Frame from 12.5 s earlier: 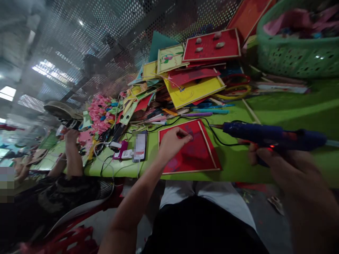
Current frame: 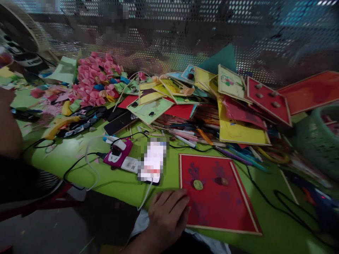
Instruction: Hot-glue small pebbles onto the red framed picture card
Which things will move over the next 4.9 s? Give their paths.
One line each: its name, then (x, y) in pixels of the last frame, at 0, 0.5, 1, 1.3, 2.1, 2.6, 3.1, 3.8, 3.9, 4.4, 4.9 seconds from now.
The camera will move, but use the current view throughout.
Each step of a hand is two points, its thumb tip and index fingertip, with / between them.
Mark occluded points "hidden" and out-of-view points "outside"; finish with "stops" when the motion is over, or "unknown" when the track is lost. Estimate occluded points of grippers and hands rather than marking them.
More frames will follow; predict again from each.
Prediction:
small dark pebble: hidden hidden hidden hidden hidden hidden hidden (219, 149) (224, 154) (228, 166) (219, 168)
left hand: (186, 205)/(191, 199) (185, 204)/(191, 199) (182, 199)/(189, 195) (186, 204)/(191, 199) (187, 209)/(190, 202) (186, 208)/(190, 202) (186, 208)/(190, 201) (185, 210)/(189, 195) (190, 208)/(194, 194) (227, 169)/(227, 163) (217, 171)/(217, 168)

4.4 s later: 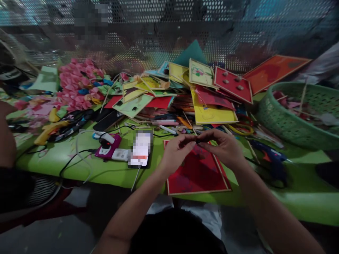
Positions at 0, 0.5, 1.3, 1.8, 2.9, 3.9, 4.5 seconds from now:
small dark pebble: (197, 140) (192, 145) stops
left hand: (195, 142)/(196, 139) (190, 147)/(191, 145) (192, 148)/(190, 147) (192, 148)/(192, 148) (191, 146)/(190, 148) (189, 147)/(189, 148) (191, 148)/(192, 145)
right hand: (198, 144)/(199, 139) (193, 147)/(196, 154) (194, 149)/(196, 156) (195, 148)/(197, 157) (193, 150)/(197, 157) (193, 150)/(193, 156) (198, 146)/(201, 155)

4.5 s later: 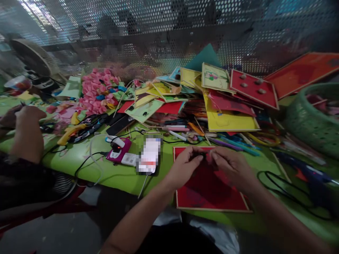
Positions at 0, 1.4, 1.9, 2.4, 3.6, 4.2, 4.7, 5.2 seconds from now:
small dark pebble: (205, 155) (212, 162) (215, 166) (232, 177) (216, 187) (210, 187) (221, 179) (219, 170)
left hand: (203, 157)/(204, 153) (210, 167)/(209, 161) (211, 168)/(212, 163) (202, 154)/(200, 150) (203, 154)/(200, 151) (181, 141)/(189, 145) (219, 176)/(221, 168) (218, 175)/(223, 167)
right hand: (212, 155)/(214, 165) (215, 164)/(215, 162) (218, 166)/(218, 163) (234, 178)/(233, 174) (216, 187)/(216, 184) (212, 188)/(212, 186) (223, 180)/(223, 174) (220, 173)/(225, 171)

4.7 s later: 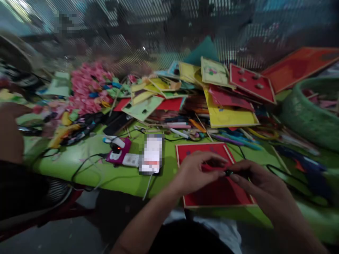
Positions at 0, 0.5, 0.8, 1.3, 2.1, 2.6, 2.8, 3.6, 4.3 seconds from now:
small dark pebble: (228, 173) (224, 164) (225, 167) (224, 166) (222, 162) (223, 165) (223, 163) (226, 167) (237, 240)
left hand: (227, 171)/(228, 162) (226, 169)/(229, 161) (227, 172)/(230, 164) (225, 170)/(227, 163) (226, 167)/(220, 159) (227, 169)/(219, 160) (226, 168)/(219, 160) (230, 171)/(224, 164) (232, 238)/(242, 238)
right hand: (229, 174)/(228, 168) (225, 167)/(229, 164) (227, 168)/(230, 169) (224, 169)/(227, 165) (229, 166)/(225, 163) (227, 167)/(226, 169) (226, 168)/(226, 167) (229, 167)/(228, 169) (205, 164)/(200, 160)

